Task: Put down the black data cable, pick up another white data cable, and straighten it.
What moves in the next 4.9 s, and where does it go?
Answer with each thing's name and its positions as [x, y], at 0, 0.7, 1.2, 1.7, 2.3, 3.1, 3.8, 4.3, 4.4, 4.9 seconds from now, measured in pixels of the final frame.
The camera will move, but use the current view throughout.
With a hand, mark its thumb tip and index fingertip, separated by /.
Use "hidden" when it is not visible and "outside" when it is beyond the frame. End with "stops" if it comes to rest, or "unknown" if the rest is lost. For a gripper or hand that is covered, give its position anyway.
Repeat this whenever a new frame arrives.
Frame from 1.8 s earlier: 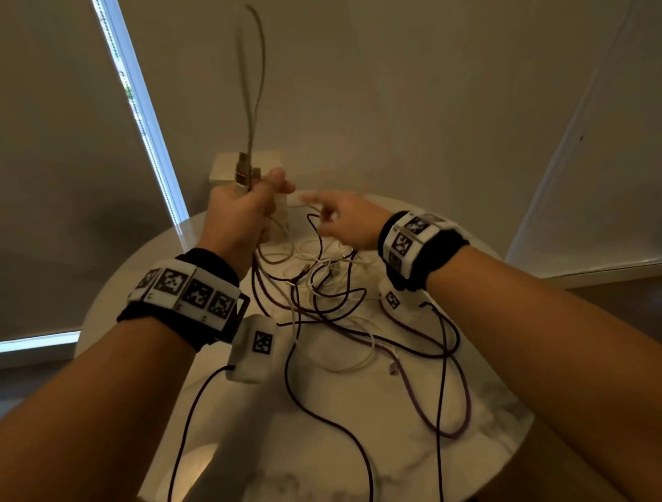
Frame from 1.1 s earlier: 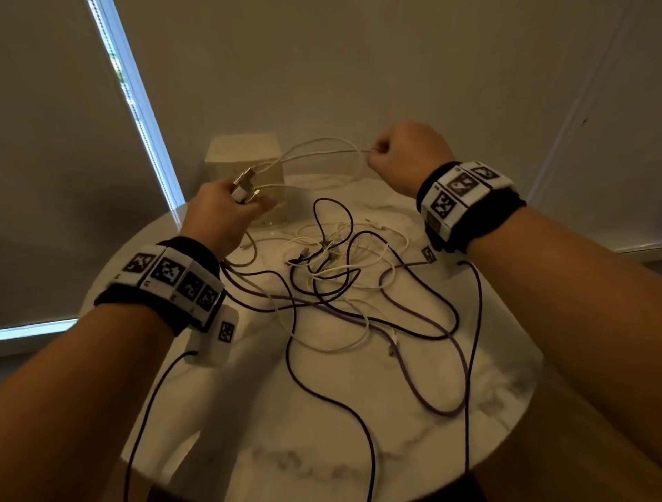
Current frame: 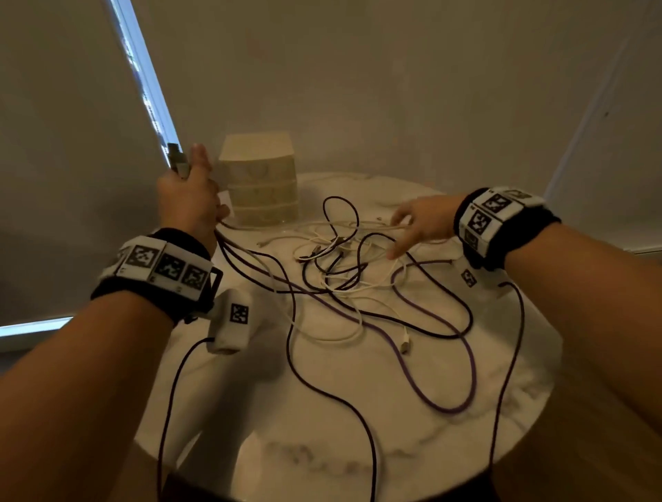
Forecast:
bunch of black, white and purple data cables: [308, 277] [325, 229] [326, 213] [299, 86] [304, 129] [299, 227] [299, 226] [306, 236] [311, 236] [303, 242]
left hand: [201, 145]/[211, 168] [228, 128]/[219, 149] [314, 193]/[311, 199] [193, 124]/[191, 129] [156, 132]/[145, 125] [230, 202]/[236, 206] [238, 202]/[242, 207] [265, 157]/[265, 183] [266, 153]/[264, 180] [283, 151]/[298, 162]
right hand: [383, 254]/[393, 226] [323, 226]/[324, 239] [310, 184]/[315, 181] [354, 80]/[353, 79] [387, 155]/[397, 175] [358, 216]/[387, 160] [322, 296]/[334, 297] [356, 150]/[349, 157] [344, 164]/[338, 167] [310, 224]/[303, 232]

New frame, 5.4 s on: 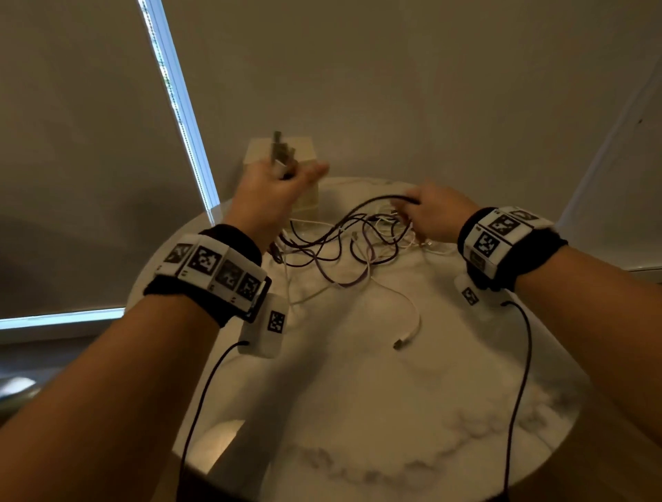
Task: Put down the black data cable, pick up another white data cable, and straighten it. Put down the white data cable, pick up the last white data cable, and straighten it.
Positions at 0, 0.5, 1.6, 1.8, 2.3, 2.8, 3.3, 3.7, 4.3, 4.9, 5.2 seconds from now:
bunch of black, white and purple data cables: [336, 238] [347, 248] [340, 242] [337, 248] [347, 246] [361, 243] [352, 248] [339, 264] [333, 249] [354, 251] [342, 248]
left hand: [323, 162]/[312, 183] [363, 206]/[351, 200] [271, 189]/[269, 196] [280, 194]/[279, 199] [300, 188]/[299, 200] [331, 214]/[321, 226] [296, 157]/[324, 203] [356, 191]/[358, 213] [303, 165]/[312, 183] [359, 184]/[358, 180] [296, 142]/[295, 150]
right hand: [391, 199]/[400, 223] [358, 209]/[356, 217] [417, 202]/[410, 172] [380, 217]/[399, 194] [432, 363]/[420, 336] [394, 308]/[389, 306] [389, 179]/[379, 202] [348, 207]/[339, 219] [343, 258]/[350, 246] [373, 216]/[382, 225] [408, 231]/[414, 251]

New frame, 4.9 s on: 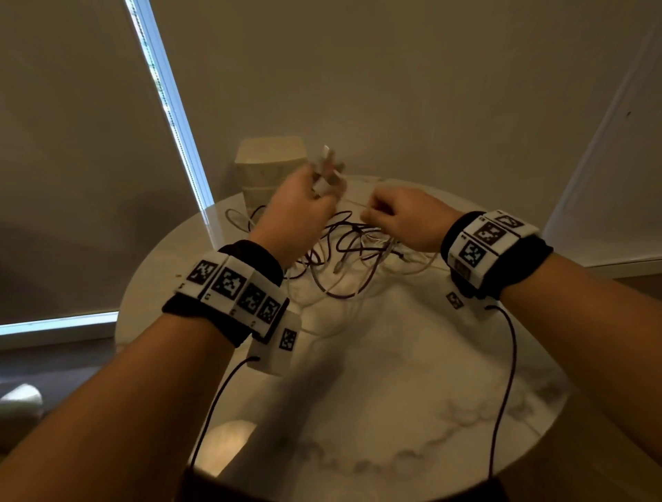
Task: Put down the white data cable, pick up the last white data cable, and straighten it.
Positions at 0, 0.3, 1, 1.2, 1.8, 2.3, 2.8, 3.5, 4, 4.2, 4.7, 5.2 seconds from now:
bunch of black, white and purple data cables: [343, 246] [331, 244] [331, 242] [333, 239] [334, 237] [335, 242] [321, 242] [319, 241] [325, 233] [316, 242] [296, 230] [300, 227]
left hand: [345, 180]/[345, 176] [281, 139]/[281, 147] [225, 143]/[223, 154] [254, 160]/[255, 171] [268, 184]/[268, 196] [284, 199]/[288, 215] [287, 156]/[308, 183] [237, 135]/[247, 164] [248, 147]/[257, 170] [238, 157]/[247, 176] [239, 145]/[247, 167] [179, 120]/[182, 145]
right hand: [362, 212]/[371, 220] [398, 227]/[404, 246] [430, 243]/[434, 254] [407, 141]/[402, 159] [416, 267]/[424, 258] [409, 216]/[411, 226] [326, 156]/[335, 176] [407, 246]/[415, 259] [398, 86]/[384, 87] [375, 200]/[365, 165] [285, 248]/[283, 245] [339, 265]/[351, 270]

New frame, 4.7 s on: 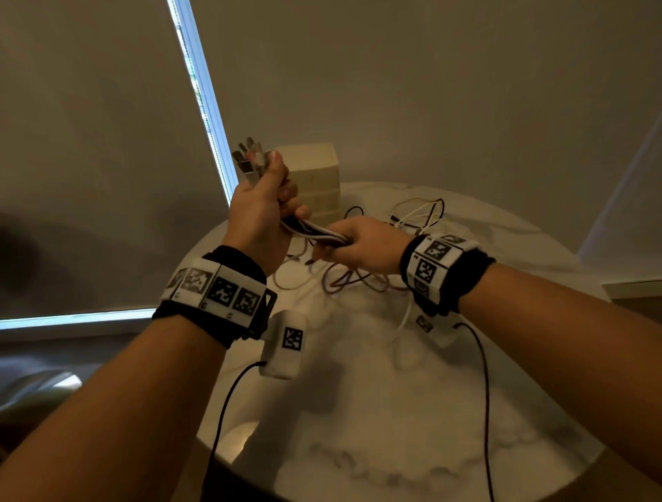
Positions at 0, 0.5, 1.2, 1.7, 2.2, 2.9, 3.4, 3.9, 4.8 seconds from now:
bunch of black, white and purple data cables: [331, 238] [334, 235] [352, 249] [389, 210] [361, 180] [341, 222] [333, 187] [340, 132] [339, 216]
left hand: [281, 155]/[287, 176] [225, 132]/[228, 155] [306, 185]/[306, 200] [374, 207]/[365, 194] [290, 181]/[285, 177] [249, 195]/[242, 193] [277, 115]/[270, 107] [253, 158]/[248, 154] [272, 179]/[267, 174]
right hand: [319, 255]/[317, 251] [371, 273]/[383, 278] [391, 231]/[402, 238] [374, 197]/[377, 202] [390, 145]/[416, 139] [420, 247]/[444, 232] [383, 250]/[391, 238] [447, 124]/[452, 110] [473, 243]/[476, 231]

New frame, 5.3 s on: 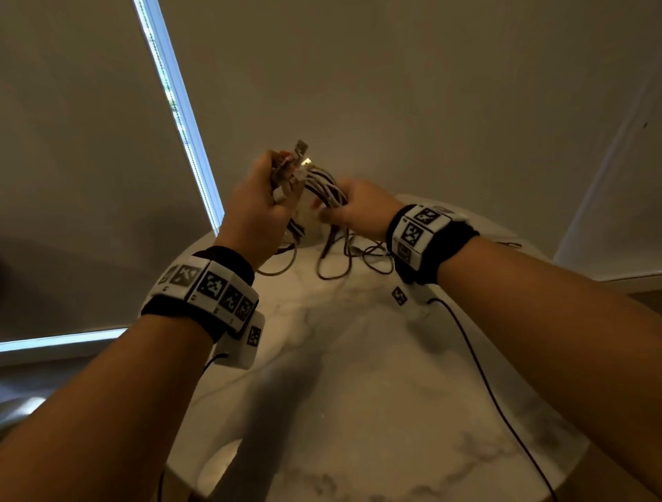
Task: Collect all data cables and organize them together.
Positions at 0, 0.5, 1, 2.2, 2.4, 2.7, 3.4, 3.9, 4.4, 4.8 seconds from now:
bunch of black, white and purple data cables: [326, 197] [319, 206] [323, 217] [325, 177] [321, 203] [311, 232] [315, 254] [319, 248] [310, 253] [326, 264]
left hand: [300, 179]/[291, 166] [255, 185]/[248, 178] [243, 181]/[233, 173] [220, 190]/[209, 193] [219, 188]/[207, 189] [183, 207]/[168, 202] [203, 227]/[188, 220] [223, 211]/[211, 210] [285, 218]/[275, 213] [290, 204]/[287, 209]
right hand: [315, 217]/[318, 209] [369, 236]/[377, 244] [388, 259]/[402, 262] [444, 163]/[447, 132] [427, 231]/[437, 207] [441, 271]/[450, 241] [425, 254]/[439, 250] [440, 194]/[437, 191] [360, 207]/[365, 182] [362, 215]/[361, 214]

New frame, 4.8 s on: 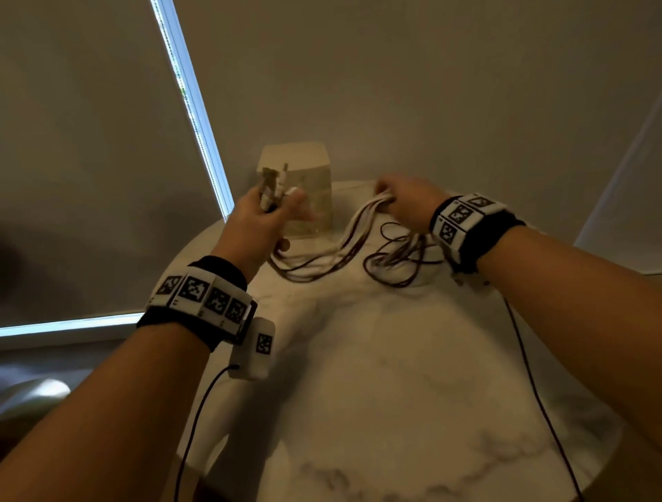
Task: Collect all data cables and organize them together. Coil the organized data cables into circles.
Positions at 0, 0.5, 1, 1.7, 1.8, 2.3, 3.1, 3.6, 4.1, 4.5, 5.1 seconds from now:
bunch of black, white and purple data cables: [339, 254] [355, 287] [328, 237] [404, 250] [397, 240] [354, 161] [347, 165] [359, 164] [361, 170] [323, 173] [312, 179]
left hand: [304, 190]/[300, 195] [293, 186]/[299, 200] [304, 198]/[306, 208] [367, 205]/[373, 238] [363, 212]/[360, 231] [291, 123]/[298, 152] [327, 153]/[340, 184] [355, 143]/[354, 158] [380, 184]/[364, 146] [331, 154]/[338, 167] [257, 140]/[261, 145]
right hand: [377, 204]/[376, 203] [331, 278]/[328, 208] [314, 243]/[315, 244] [338, 194]/[355, 223] [348, 200]/[363, 217] [367, 175]/[373, 198] [331, 173]/[338, 149] [354, 130]/[341, 149] [359, 130]/[350, 152] [322, 177]/[337, 132] [339, 197]/[342, 204]

